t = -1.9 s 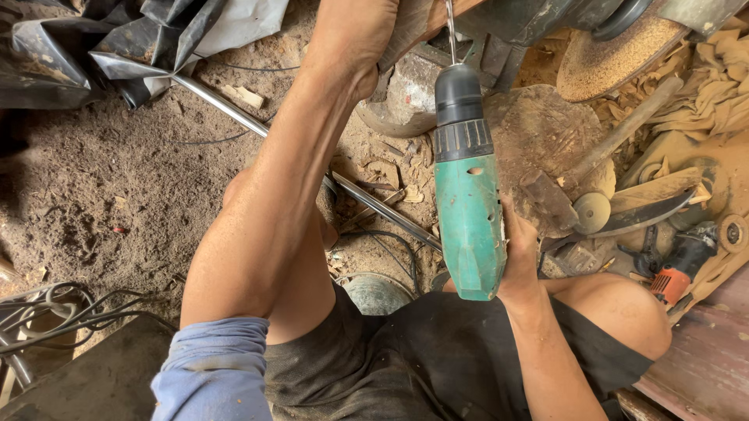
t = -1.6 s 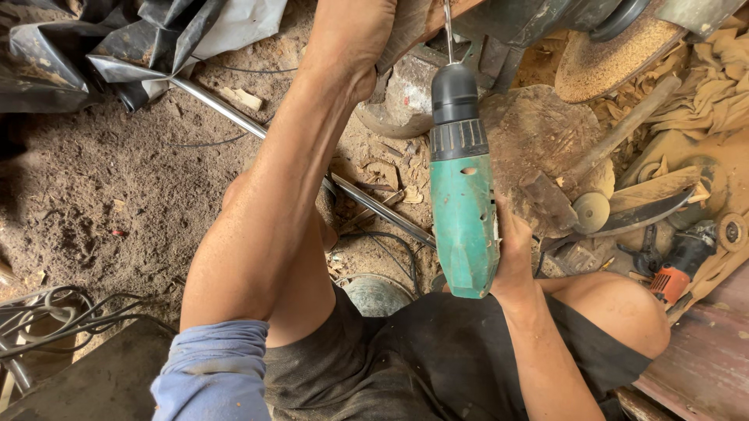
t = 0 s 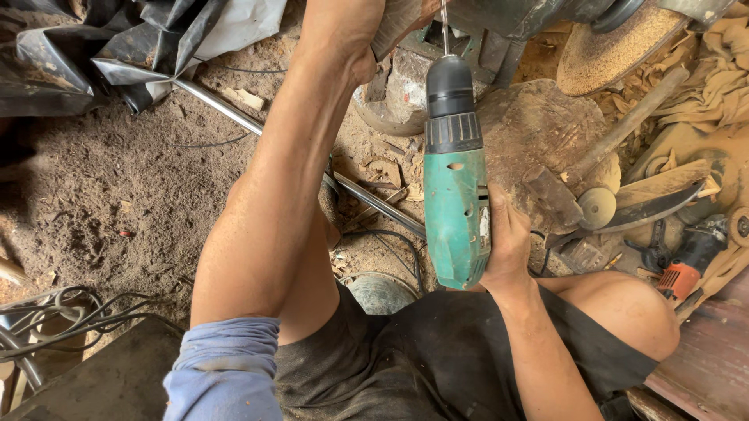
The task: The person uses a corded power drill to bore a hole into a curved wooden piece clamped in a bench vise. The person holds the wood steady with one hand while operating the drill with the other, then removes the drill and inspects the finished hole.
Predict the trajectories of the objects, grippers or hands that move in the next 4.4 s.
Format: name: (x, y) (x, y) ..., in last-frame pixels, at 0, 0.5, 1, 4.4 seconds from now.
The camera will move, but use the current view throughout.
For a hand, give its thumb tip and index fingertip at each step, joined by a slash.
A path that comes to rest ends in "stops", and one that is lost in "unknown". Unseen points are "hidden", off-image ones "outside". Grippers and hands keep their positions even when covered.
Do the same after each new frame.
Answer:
green power drill: (455, 177) (451, 170) (452, 163) (484, 160)
right hand: (451, 220)/(481, 174) (452, 204)/(481, 166) (451, 200)/(482, 161) (448, 274)/(502, 162)

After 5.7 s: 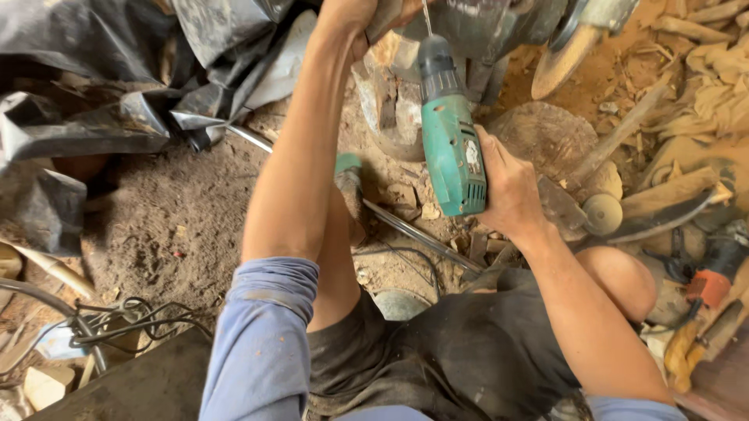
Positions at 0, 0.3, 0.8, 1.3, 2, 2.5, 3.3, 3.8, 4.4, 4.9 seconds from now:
curved wooden piece: (392, 14) outside outside outside outside outside outside outside outside outside

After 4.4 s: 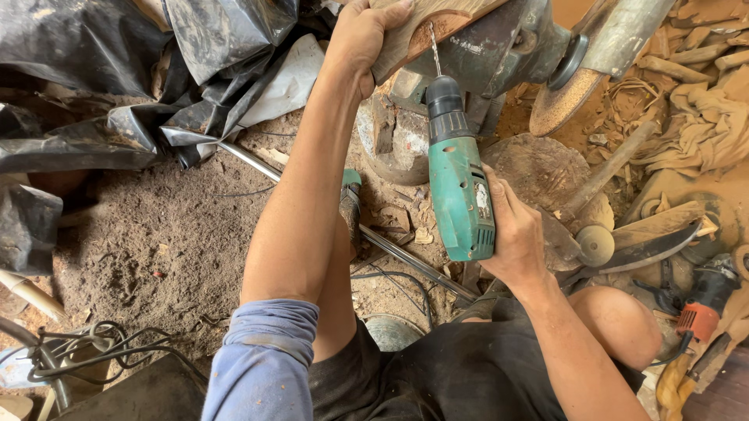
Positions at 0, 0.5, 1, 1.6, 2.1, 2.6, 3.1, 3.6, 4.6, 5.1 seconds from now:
green power drill: (458, 171) (461, 171) (464, 168) (461, 166) (459, 164) (460, 158) (454, 156) (513, 174) (469, 176) (473, 174)
curved wooden piece: (433, 14) (430, 21) (426, 25) (426, 29) (426, 32) (428, 33) (424, 34) (425, 35) (427, 37) (429, 41)
left hand: (406, 3)/(411, 10) (409, 10)/(407, 11) (414, 15)/(411, 21) (413, 15)/(411, 27) (416, 10)/(413, 27) (412, 12)/(406, 46) (411, 13)/(414, 24) unknown
right hand: (458, 218)/(485, 160) (463, 220)/(488, 161) (470, 223)/(489, 161) (467, 221)/(487, 157) (467, 217)/(488, 154) (467, 210)/(488, 149) (465, 206)/(481, 145) (503, 209)/(543, 171) (472, 224)/(500, 168) (474, 227)/(503, 166)

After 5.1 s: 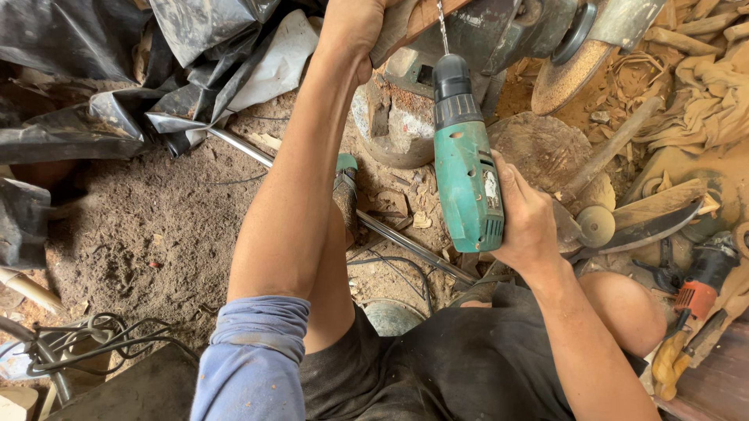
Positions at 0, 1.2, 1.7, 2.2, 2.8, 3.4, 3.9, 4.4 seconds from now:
green power drill: (465, 156) (459, 151) (461, 146) (458, 144) (455, 137) (454, 149) (473, 169) (461, 158)
right hand: (467, 211)/(495, 146) (469, 206)/(489, 141) (467, 203)/(490, 136) (465, 202)/(484, 134) (458, 195)/(482, 130) (476, 193)/(488, 139) (477, 202)/(506, 156) (465, 208)/(493, 147)

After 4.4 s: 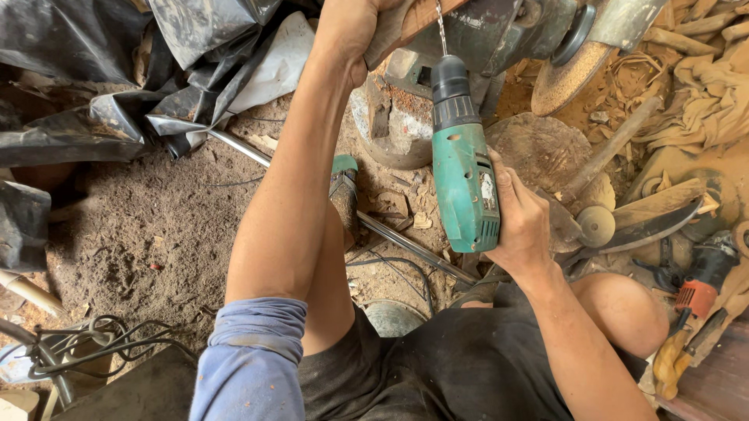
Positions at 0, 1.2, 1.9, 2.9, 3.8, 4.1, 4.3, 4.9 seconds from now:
green power drill: (462, 157) (462, 153) (463, 155) (480, 178) stops
curved wooden piece: (410, 18) outside outside outside outside outside stops
left hand: outside/(401, 4) outside outside (417, 6)/outside outside (420, 2)/outside (422, 7)/outside (422, 8)/outside
right hand: (466, 207)/(494, 145) (463, 210)/(490, 138) (461, 224)/(494, 148) (476, 235)/(513, 176) (475, 232)/(509, 178) (477, 236)/(508, 177) (476, 240)/(507, 175) (480, 239)/(502, 171)

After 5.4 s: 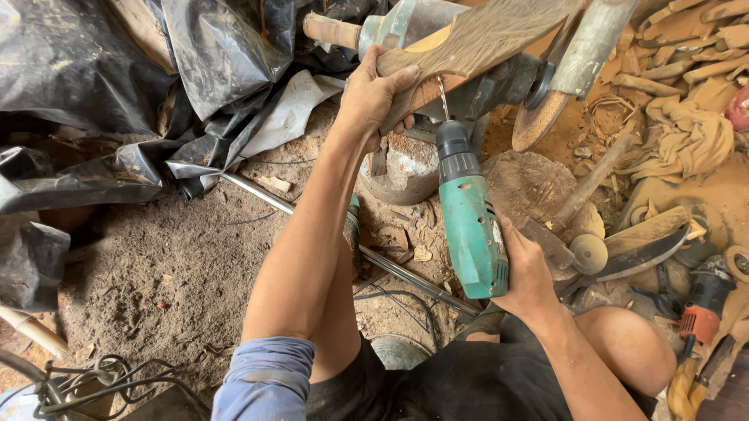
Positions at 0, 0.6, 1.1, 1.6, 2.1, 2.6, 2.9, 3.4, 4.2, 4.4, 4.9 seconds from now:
green power drill: (468, 209) (466, 207) (464, 205) (462, 208) (488, 216) (470, 212) (469, 209) (469, 209) (468, 206) stops
curved wooden piece: (474, 41) (476, 45) (474, 49) (470, 49) (436, 40) (459, 53) (458, 55) (452, 59) stops
left hand: (415, 70)/(401, 55) (414, 71)/(400, 55) (418, 72)/(397, 49) (414, 68)/(402, 57) (421, 58)/(404, 24) (407, 63)/(390, 44) (408, 65)/(391, 44) stops
right hand: (472, 267)/(489, 206) (464, 262)/(484, 198) (461, 259)/(485, 195) (471, 255)/(492, 203) (489, 250)/(517, 213) (473, 258)/(495, 208) (473, 255)/(495, 207) (472, 257)/(493, 204) (472, 254)/(490, 195) (472, 253)/(489, 194) (470, 250)/(486, 189)

